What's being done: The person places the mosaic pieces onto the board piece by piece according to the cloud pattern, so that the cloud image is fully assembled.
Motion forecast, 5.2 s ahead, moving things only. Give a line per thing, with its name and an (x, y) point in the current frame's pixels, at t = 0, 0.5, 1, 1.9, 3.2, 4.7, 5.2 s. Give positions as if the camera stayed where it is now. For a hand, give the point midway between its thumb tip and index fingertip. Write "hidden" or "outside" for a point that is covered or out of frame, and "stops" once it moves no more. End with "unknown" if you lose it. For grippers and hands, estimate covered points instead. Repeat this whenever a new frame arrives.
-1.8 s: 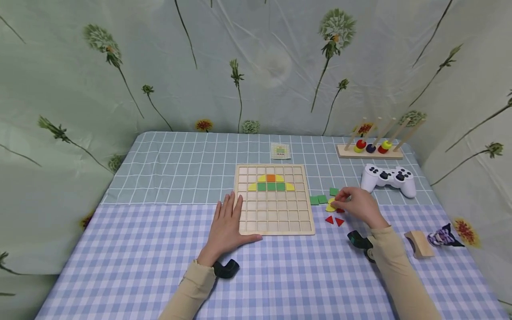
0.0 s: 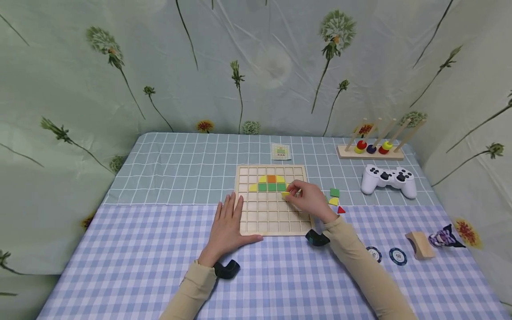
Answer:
yellow quarter-circle tile: (285, 195) (255, 194) stops
green square tile: (315, 200) (315, 200) (315, 200) (315, 200) (317, 202) (262, 195) (262, 196)
right hand: (285, 196) (255, 193) (252, 194) (263, 196) (315, 205) (258, 196) (263, 199)

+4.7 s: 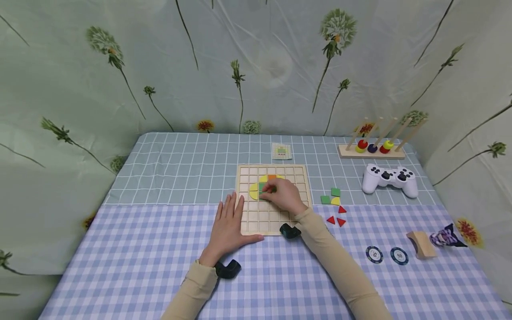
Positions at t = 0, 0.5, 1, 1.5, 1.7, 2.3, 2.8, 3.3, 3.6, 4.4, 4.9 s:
green square tile: (326, 200) (326, 200) (326, 200) (325, 200) (326, 201) (309, 197) (277, 196) (272, 195) stops
right hand: (259, 196) (263, 198) (300, 196) (324, 202) (324, 204) (307, 198) (278, 196) (271, 195) (271, 194) (306, 188) (333, 191)

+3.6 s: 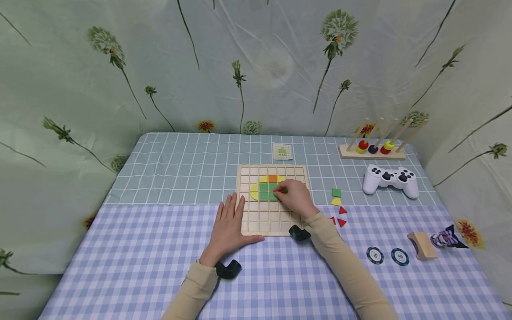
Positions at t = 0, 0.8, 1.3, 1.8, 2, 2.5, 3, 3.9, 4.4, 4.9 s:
green square tile: (337, 193) (336, 192) (335, 192) (336, 192) (329, 195) (293, 195) (283, 196) stops
right hand: (271, 194) (307, 188) (333, 192) (333, 194) (327, 195) (293, 196) (282, 196) (289, 196) (331, 199) (336, 204)

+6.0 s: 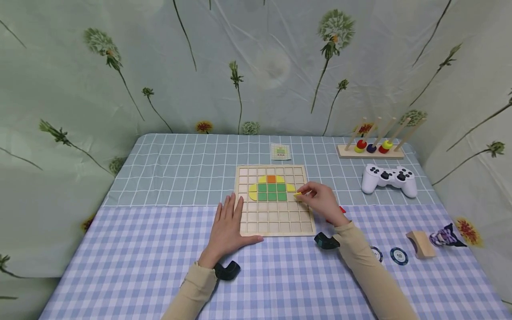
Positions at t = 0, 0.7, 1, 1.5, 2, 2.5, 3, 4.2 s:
red triangle tile: (342, 210) (342, 210) (342, 210) (342, 209) (341, 209) (336, 207) (286, 203) (263, 208)
right hand: (297, 196) (291, 195) (290, 196) (323, 195) (341, 211) (334, 209) (285, 206) (267, 206)

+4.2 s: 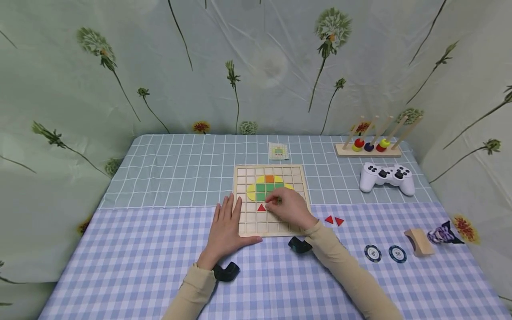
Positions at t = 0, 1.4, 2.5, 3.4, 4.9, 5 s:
red triangle tile: (329, 220) (329, 219) (327, 217) (283, 208) (271, 208) (271, 208)
right hand: (266, 207) (327, 221) (327, 220) (282, 210) (324, 208) (329, 212)

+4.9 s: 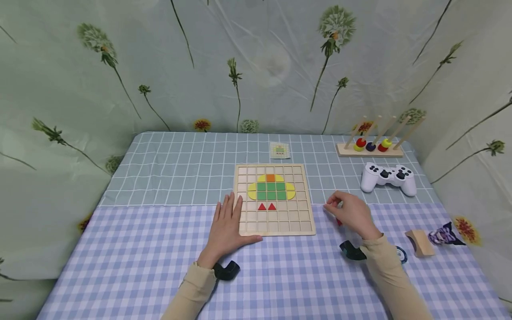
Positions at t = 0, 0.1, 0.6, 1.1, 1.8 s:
red triangle tile: (339, 222) (339, 222) (340, 219) (342, 221) (307, 209)
right hand: (325, 208) (330, 212) (335, 222) (339, 226) (309, 212)

